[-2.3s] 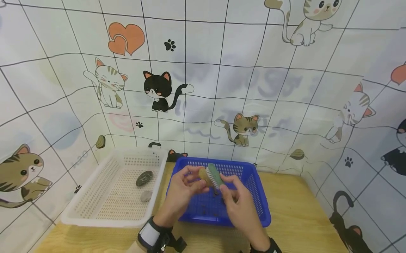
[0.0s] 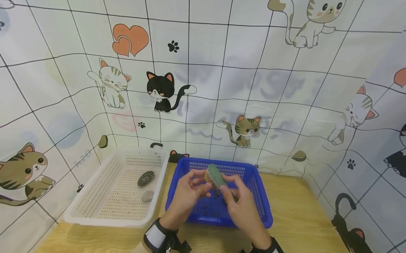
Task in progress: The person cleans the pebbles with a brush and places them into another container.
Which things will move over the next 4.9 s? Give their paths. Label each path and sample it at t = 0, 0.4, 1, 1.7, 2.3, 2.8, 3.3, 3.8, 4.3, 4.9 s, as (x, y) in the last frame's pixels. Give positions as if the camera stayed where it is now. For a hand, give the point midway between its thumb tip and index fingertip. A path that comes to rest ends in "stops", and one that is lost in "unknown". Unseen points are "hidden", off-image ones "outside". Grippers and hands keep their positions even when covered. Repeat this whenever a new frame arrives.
yellowish-tan pebble: (208, 179) (207, 176) (211, 179) (213, 179) (209, 174) (203, 169) (212, 178) (205, 170) (212, 176) (210, 177)

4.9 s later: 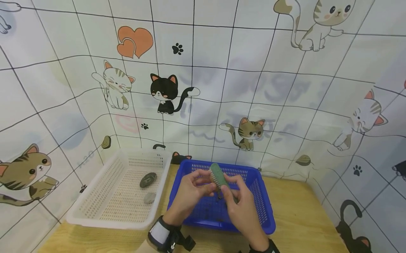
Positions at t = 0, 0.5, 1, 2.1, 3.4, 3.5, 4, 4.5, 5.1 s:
yellowish-tan pebble: (213, 180) (208, 173) (212, 179) (212, 179) (208, 173) (208, 173) (207, 173) (211, 178) hidden

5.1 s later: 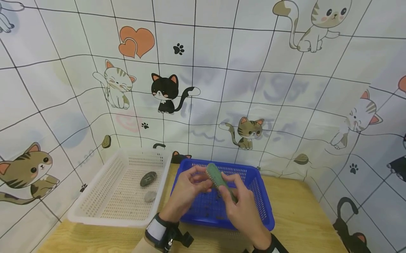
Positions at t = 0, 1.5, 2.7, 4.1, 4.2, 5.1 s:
green scrub brush: (216, 177) (232, 184) (239, 187) (250, 178) stops
yellowish-tan pebble: hidden (208, 175) (160, 168) hidden hidden (139, 188)
left hand: (214, 177) (210, 174) (165, 170) (136, 184) (137, 179) (224, 184)
right hand: (222, 182) (236, 187) (245, 191) (257, 183) stops

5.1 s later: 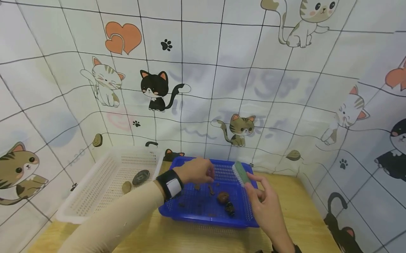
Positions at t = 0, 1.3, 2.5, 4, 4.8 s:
green scrub brush: (242, 175) (246, 173) (248, 172) (219, 176) (216, 178)
reddish-brown pebble: (223, 197) (224, 198) (224, 174) (201, 174) (204, 176)
left hand: (215, 181) (226, 203) (232, 179) (206, 171) (208, 173)
right hand: (248, 179) (252, 177) (254, 177) (226, 181) (223, 183)

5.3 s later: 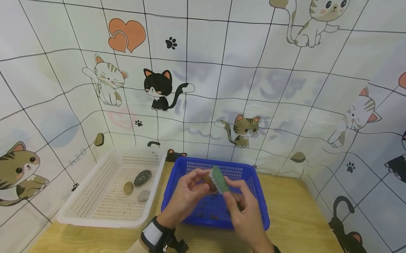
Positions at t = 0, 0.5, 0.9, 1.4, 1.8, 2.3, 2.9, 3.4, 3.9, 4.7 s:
green scrub brush: (219, 182) (218, 180) (219, 178) (220, 173) (217, 173) (214, 176) (220, 173) stops
reddish-brown pebble: (210, 183) (207, 179) (207, 174) (209, 173) (210, 177) (207, 177) (205, 168) (206, 169) (211, 176) (212, 178)
left hand: (215, 178) (214, 176) (211, 172) (212, 171) (214, 173) (211, 171) (206, 166) (208, 166) (215, 173) (214, 174)
right hand: (226, 187) (225, 184) (225, 182) (225, 177) (223, 177) (221, 180) (226, 176) stops

